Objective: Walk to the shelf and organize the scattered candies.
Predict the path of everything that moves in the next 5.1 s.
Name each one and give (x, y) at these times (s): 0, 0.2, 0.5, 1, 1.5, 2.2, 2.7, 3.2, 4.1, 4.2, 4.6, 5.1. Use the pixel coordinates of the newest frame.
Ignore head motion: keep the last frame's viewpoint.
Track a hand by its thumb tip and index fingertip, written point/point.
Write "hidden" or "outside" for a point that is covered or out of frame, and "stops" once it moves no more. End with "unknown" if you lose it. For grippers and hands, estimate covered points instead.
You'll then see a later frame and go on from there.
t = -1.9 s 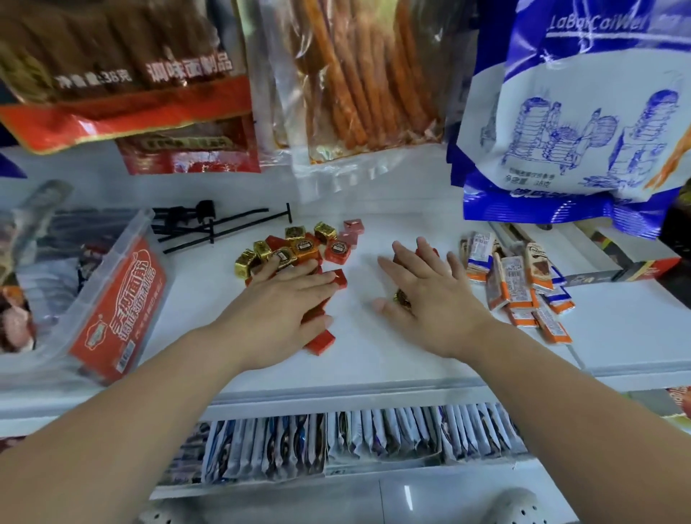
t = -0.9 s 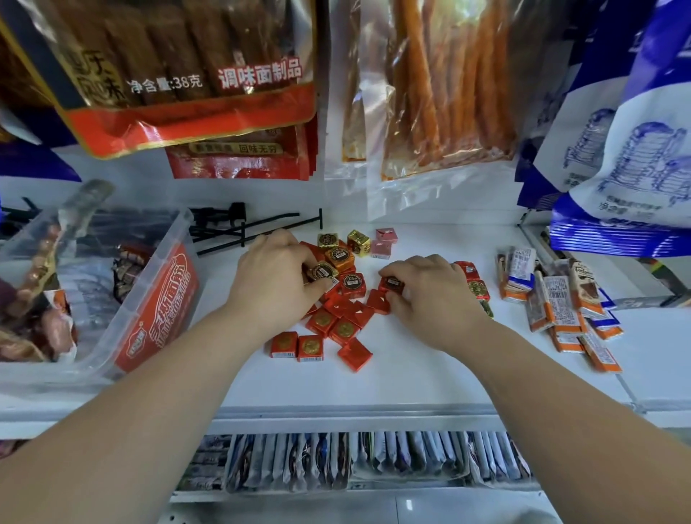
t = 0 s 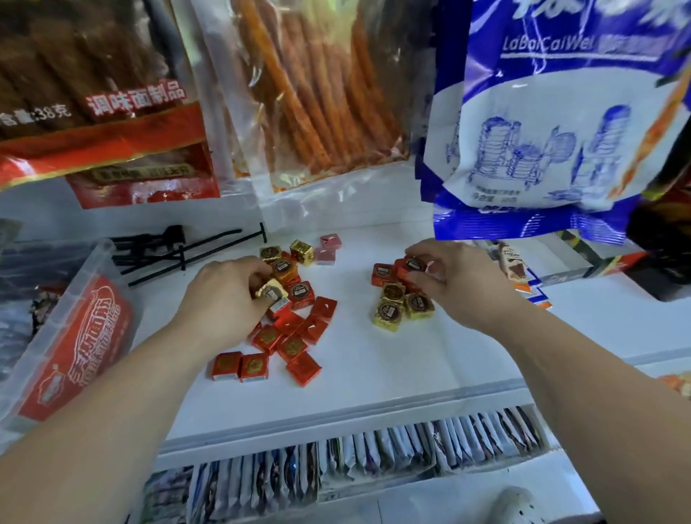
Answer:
red candy with dark label: (413, 266) (417, 271) (444, 285) (422, 283) (419, 283) stops
red candy with dark label: (300, 293) (300, 293) (300, 293) (300, 293) (300, 293) (303, 295) (407, 247) (414, 261) stops
gold wrapped candy: (272, 295) (279, 273) (361, 296) (378, 290) hidden hidden (369, 290) hidden hidden hidden hidden hidden
gold wrapped candy: hidden hidden hidden hidden hidden (217, 279) (330, 272) (383, 275) stops
gold wrapped candy: hidden hidden hidden hidden hidden hidden hidden (245, 272) (241, 270) (242, 269) (302, 275) (369, 324)
orange wrapped candy: (284, 268) (284, 268) (284, 268) (284, 268) (284, 268) (284, 268) (284, 268) (284, 268) (284, 268) (286, 268) (364, 292) (429, 331)
left hand: (271, 294)/(274, 271) (278, 281)/(283, 260) (359, 290)/(358, 282) (364, 279)/(364, 277) (221, 262)/(234, 254) (227, 285)/(224, 262) (342, 280)/(337, 255) (386, 287)/(373, 262) (252, 276)/(243, 267) (252, 275)/(242, 265) (315, 283)/(311, 260) (386, 335)/(376, 314)
right hand: (408, 271)/(405, 249) (413, 282)/(407, 259) (440, 296)/(436, 267) (416, 292)/(414, 267) (344, 279)/(343, 263) (308, 299)/(301, 285) (410, 250)/(428, 252) (419, 262)/(421, 254) (276, 277)/(287, 256) (281, 277)/(285, 258) (366, 307)/(367, 286) (438, 351)/(434, 333)

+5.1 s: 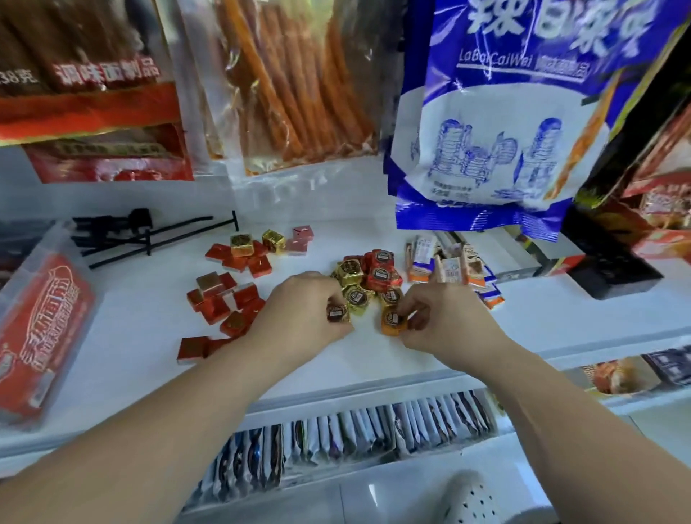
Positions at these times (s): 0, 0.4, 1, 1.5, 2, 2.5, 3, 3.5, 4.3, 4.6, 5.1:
pair of pink candies: (299, 240) (299, 240) (299, 240) (299, 240) (299, 240) (299, 240) (299, 240) (282, 222) (249, 268) (253, 264) (240, 261)
gold wrapped candy: (242, 244) (242, 244) (242, 244) (246, 245) (320, 305) (355, 325) (365, 300) hidden hidden hidden hidden
gold wrapped candy: (273, 241) (273, 241) (270, 240) (287, 242) (406, 319) (398, 331) (392, 298) (389, 297) stops
left hand: (352, 323)/(344, 303) (343, 300)/(337, 281) (227, 253)/(221, 231) (245, 246)/(244, 232) (318, 313)/(321, 303) (351, 336)/(356, 324) (357, 313)/(361, 297) (255, 311)/(221, 261) (241, 367)/(214, 242) (254, 356)/(237, 244) (253, 355)/(223, 241)
right hand: (401, 339)/(397, 322) (376, 305)/(398, 302) (272, 239)/(284, 226) (290, 242)/(295, 242) (416, 312)/(418, 316) (407, 328)/(405, 319) (404, 292)/(401, 291) (266, 223)/(274, 223) (231, 296)/(248, 257) (244, 309)/(268, 268) (227, 279)/(244, 253)

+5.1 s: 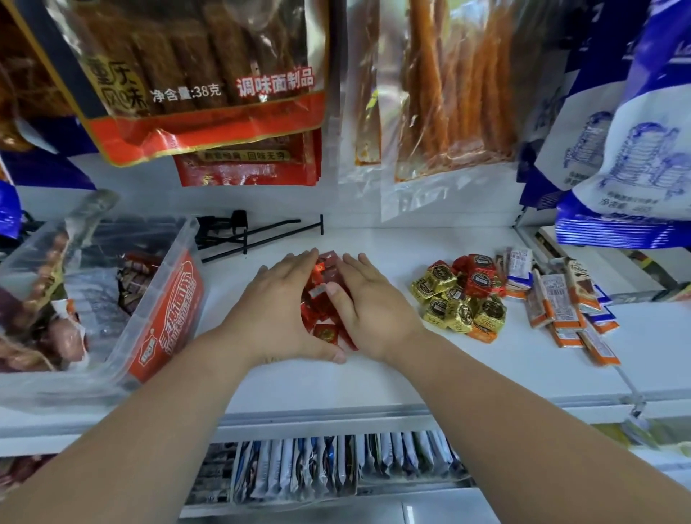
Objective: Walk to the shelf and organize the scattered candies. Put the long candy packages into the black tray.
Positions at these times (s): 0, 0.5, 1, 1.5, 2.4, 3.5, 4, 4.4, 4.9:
long cream and orange candy packet: (581, 284) (581, 284) (581, 284) (581, 284) (581, 284) (581, 284) (573, 291) (618, 306) (605, 340)
left hand: (350, 360)/(320, 245) (431, 401)/(403, 299) (513, 465)/(461, 361) (520, 402)/(479, 344) (493, 346)/(460, 329) (511, 325)/(509, 278) (508, 322)/(516, 291) (545, 313)/(547, 275) (643, 362)/(635, 328)
right hand: (327, 282)/(335, 257) (480, 356)/(469, 331) (545, 415)/(521, 351) (533, 394)/(502, 353) (573, 304)/(565, 288) (572, 334)/(557, 305) (611, 315)/(593, 303) (664, 330)/(654, 319) (680, 343)/(677, 327)

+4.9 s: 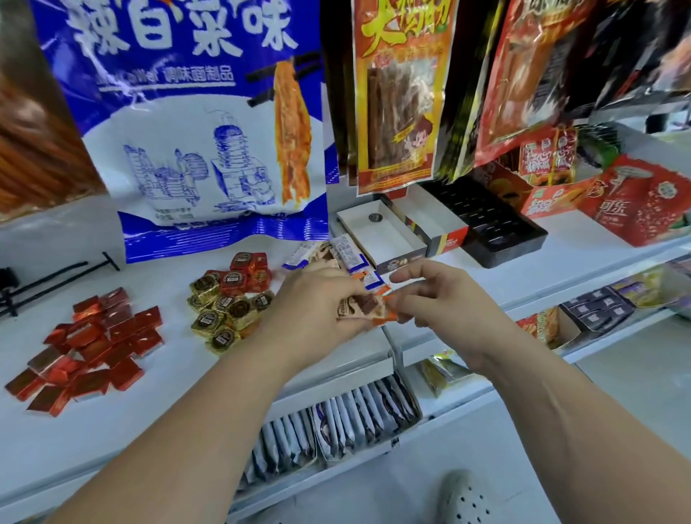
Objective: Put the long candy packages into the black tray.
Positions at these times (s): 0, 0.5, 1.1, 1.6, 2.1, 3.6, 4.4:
long cream and orange candy packet: (362, 308) (336, 286) (340, 286) (395, 288) (362, 286) (323, 274) (377, 289)
long cream and orange candy packet: (365, 307) (364, 307) (415, 296) (409, 317) (370, 294) (327, 271) (380, 297)
long cream and orange candy packet: hidden hidden hidden hidden hidden (370, 280) (386, 301)
left hand: (374, 321)/(370, 292) (342, 298)/(335, 267) (353, 297)/(346, 276) (398, 303)/(412, 287) (367, 297)/(377, 285) (325, 284)/(330, 267) (381, 299)/(386, 281)
right hand: (394, 297)/(391, 284) (360, 321)/(387, 324) (446, 290)/(437, 293) (432, 299)/(427, 290) (393, 273)/(397, 262) (405, 264)/(396, 271) (407, 276)/(401, 257)

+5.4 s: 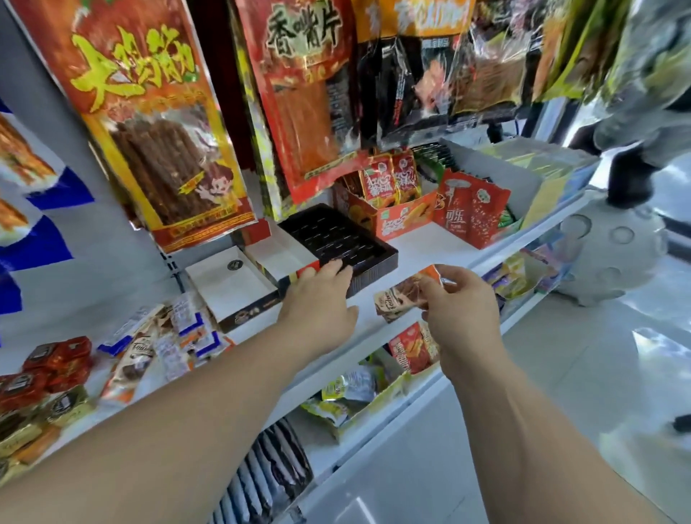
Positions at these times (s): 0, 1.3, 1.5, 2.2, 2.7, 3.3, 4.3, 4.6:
black plastic tray: (339, 246) (358, 287) (359, 287) (350, 281) (355, 281) stops
long cream and orange candy packet: (406, 294) (368, 317) (368, 317) (372, 314) stops
long cream and orange candy packet: (406, 294) (368, 317) (368, 317) (371, 314) stops
long cream and orange candy packet: (406, 294) (368, 317) (368, 317) (372, 314) stops
long cream and orange candy packet: (130, 370) (130, 370) (130, 370) (130, 370) (120, 371) (98, 371) (192, 407) (217, 357)
long cream and orange candy packet: (173, 358) (173, 358) (173, 358) (163, 364) (156, 369) (166, 361) (196, 408) (220, 355)
left hand: (357, 302)/(348, 258) (340, 347)/(349, 330) (340, 347)/(350, 329) (253, 354)/(253, 342) (131, 393)/(128, 378) (78, 367)/(84, 346) (181, 354)/(185, 349) (219, 379)/(212, 335)
right hand: (425, 270)/(429, 264) (386, 292)/(395, 294) (392, 299)/(397, 293) (334, 295)/(330, 286) (165, 383)/(188, 359) (177, 370)/(197, 366) (195, 362)/(200, 338) (242, 315)/(243, 310)

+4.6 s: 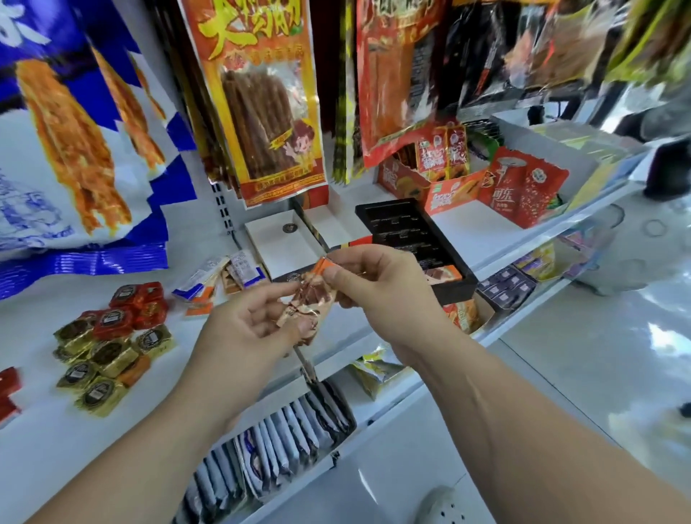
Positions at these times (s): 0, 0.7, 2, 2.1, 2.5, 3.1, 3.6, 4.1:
black plastic tray: (416, 248) (416, 248) (416, 248) (416, 248) (416, 248) (418, 253) (422, 261) (417, 259)
long cream and orange candy packet: (307, 304) (375, 280) (302, 309) (308, 308) (360, 283) (463, 243) (441, 258) (418, 268)
long cream and orange candy packet: (310, 301) (378, 278) (347, 319) (346, 315) (367, 281) (465, 243) (442, 257) (419, 267)
left hand: (310, 323)/(304, 283) (356, 272)/(369, 266) (290, 318)/(298, 313) (300, 305)/(312, 309) (367, 293)/(372, 276) (408, 290)/(399, 260) (407, 305)/(402, 278) (409, 306)/(404, 276)
right hand: (331, 267)/(329, 264) (403, 256)/(398, 258) (365, 292)/(354, 287) (363, 288)/(354, 283) (386, 257)/(375, 250) (499, 226)/(492, 229) (468, 236)/(464, 240) (445, 248)/(446, 245)

